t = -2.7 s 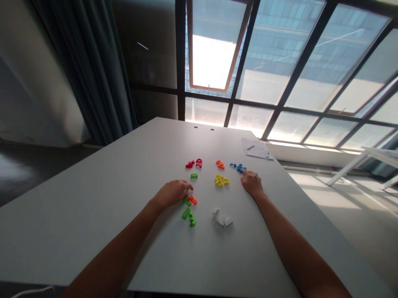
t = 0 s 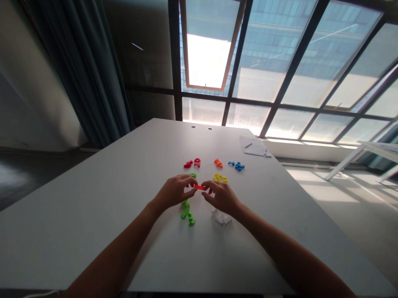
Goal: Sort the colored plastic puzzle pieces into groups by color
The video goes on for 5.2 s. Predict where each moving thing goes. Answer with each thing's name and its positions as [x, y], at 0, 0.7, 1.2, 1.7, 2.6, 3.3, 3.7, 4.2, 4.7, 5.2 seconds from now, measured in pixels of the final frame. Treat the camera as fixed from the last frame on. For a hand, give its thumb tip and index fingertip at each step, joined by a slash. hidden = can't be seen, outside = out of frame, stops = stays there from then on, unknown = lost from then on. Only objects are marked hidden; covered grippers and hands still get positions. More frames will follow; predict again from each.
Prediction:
orange puzzle piece: [200, 188] [204, 183] [202, 182] [202, 184] [227, 167] [219, 163] [216, 160] stops
left hand: [195, 189]/[196, 187] [200, 189]/[200, 182] [200, 189]/[201, 181] [200, 190]/[200, 183] [195, 189]/[196, 190] [196, 190]/[196, 192] [196, 191]/[197, 193] [196, 192]/[197, 193] [197, 194]/[198, 195] [205, 206]/[207, 207]
right hand: [202, 194]/[201, 188] [207, 189]/[206, 182] [209, 188]/[207, 186] [208, 188]/[206, 186] [230, 169]/[228, 167] [221, 166]/[218, 163] [220, 165]/[218, 160] [220, 165]/[218, 159] [216, 182]/[212, 183] [223, 194]/[218, 196]

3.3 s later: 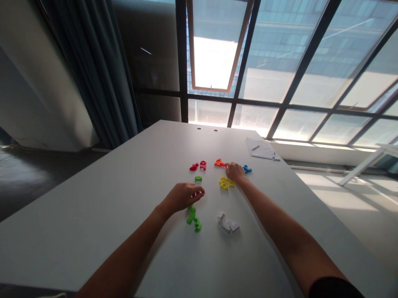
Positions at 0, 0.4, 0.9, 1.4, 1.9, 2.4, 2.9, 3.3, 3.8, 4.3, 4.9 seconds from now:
green puzzle piece: [192, 209] [192, 209] [192, 209] [192, 209] [192, 209] [192, 209] [196, 210] [199, 213] [205, 209] [217, 205] [220, 200]
left hand: [202, 194]/[203, 196] [203, 195]/[203, 197] [202, 196]/[203, 197] [203, 198]/[204, 199] [212, 211]/[213, 212] [190, 196]/[195, 197] [195, 205]/[199, 208] [201, 210]/[204, 209] [207, 203]/[209, 204] [217, 199]/[218, 196] [218, 205]/[219, 195]
right hand: [228, 169]/[225, 165] [226, 168]/[224, 162] [226, 168]/[224, 161] [223, 186]/[218, 187] [230, 199]/[225, 201] [227, 202]/[222, 204] [227, 202]/[222, 203] [227, 202]/[221, 203] [227, 203]/[221, 202] [214, 214]/[217, 208] [223, 203]/[223, 198]

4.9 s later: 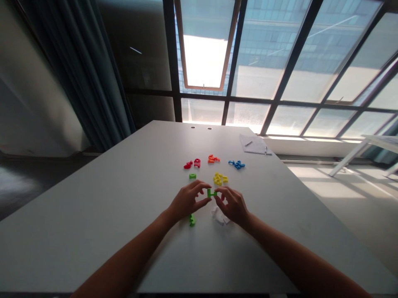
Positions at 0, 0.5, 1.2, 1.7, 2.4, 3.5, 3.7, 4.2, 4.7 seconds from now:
green puzzle piece: [211, 194] [211, 194] [191, 177] [186, 182] stops
white puzzle piece: [215, 211] [215, 211] [215, 211] [214, 210] [215, 195] [212, 195] [212, 196] [214, 193] [241, 179]
left hand: [210, 199]/[211, 189] [209, 198]/[211, 188] [194, 181]/[193, 175] [187, 184]/[187, 180] [208, 193]/[208, 186] [212, 199]/[212, 193] [211, 198]/[212, 194] [209, 198]/[213, 184] [206, 200]/[210, 193]
right hand: [216, 197]/[216, 193] [216, 197]/[215, 194] [216, 207]/[214, 205] [215, 207]/[213, 206] [217, 197]/[217, 195] [217, 200]/[215, 192] [216, 201]/[214, 194] [218, 199]/[216, 192] [242, 180]/[242, 177]

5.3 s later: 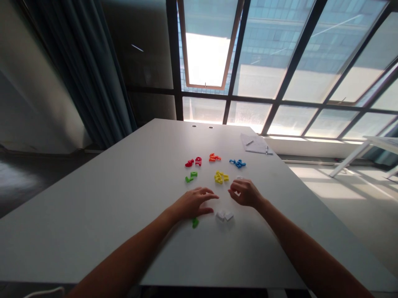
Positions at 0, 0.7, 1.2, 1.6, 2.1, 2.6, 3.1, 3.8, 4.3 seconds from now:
white puzzle piece: [229, 216] [220, 207] [214, 200] [213, 197] [215, 191] stops
left hand: [213, 211]/[220, 199] [218, 212]/[214, 201] [214, 205]/[214, 199] [216, 201]/[216, 195] [213, 196]/[215, 188] [213, 196]/[214, 186] [213, 196]/[215, 187] [213, 197]/[216, 187] [214, 199]/[216, 188]
right hand: [230, 190]/[234, 193] [217, 197]/[216, 200] [217, 194]/[215, 193] [214, 200]/[213, 193] [220, 196]/[217, 192] stops

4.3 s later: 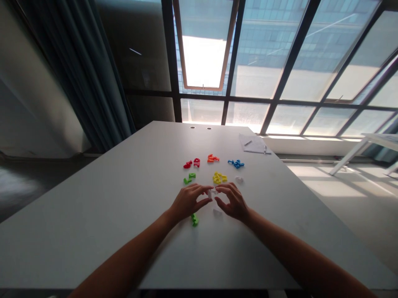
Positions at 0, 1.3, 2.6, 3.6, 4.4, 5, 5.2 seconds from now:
white puzzle piece: [212, 194] [241, 178] hidden [241, 184] stops
white puzzle piece: [218, 213] [218, 213] hidden [214, 192] stops
left hand: [211, 200]/[213, 189] [208, 200]/[210, 200] [215, 217]/[222, 210] [212, 198]/[212, 189] stops
right hand: [216, 199]/[216, 191] [241, 175]/[239, 174] [227, 187]/[223, 189] [220, 196]/[217, 194] [219, 196]/[216, 193] stops

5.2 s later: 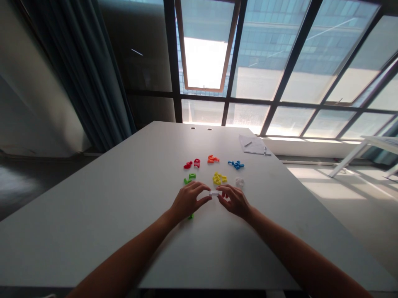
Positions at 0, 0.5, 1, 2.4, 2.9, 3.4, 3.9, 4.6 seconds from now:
white puzzle piece: [215, 193] [217, 189] [247, 179] [245, 182] stops
green notched puzzle piece: hidden hidden hidden [196, 213] [207, 200] [209, 195] [204, 183] [193, 183]
left hand: [211, 198]/[210, 192] [210, 197]/[210, 192] [206, 195]/[207, 196] [202, 203]/[201, 204] [206, 203]/[208, 197] [208, 199]/[205, 195] [202, 189]/[200, 184] [195, 191]/[191, 192]
right hand: [219, 196]/[217, 191] [221, 191]/[220, 189] [248, 177]/[248, 178] [207, 216]/[201, 206] [210, 202]/[208, 201] [212, 199]/[212, 196] [215, 195]/[214, 187] [213, 200]/[210, 202]

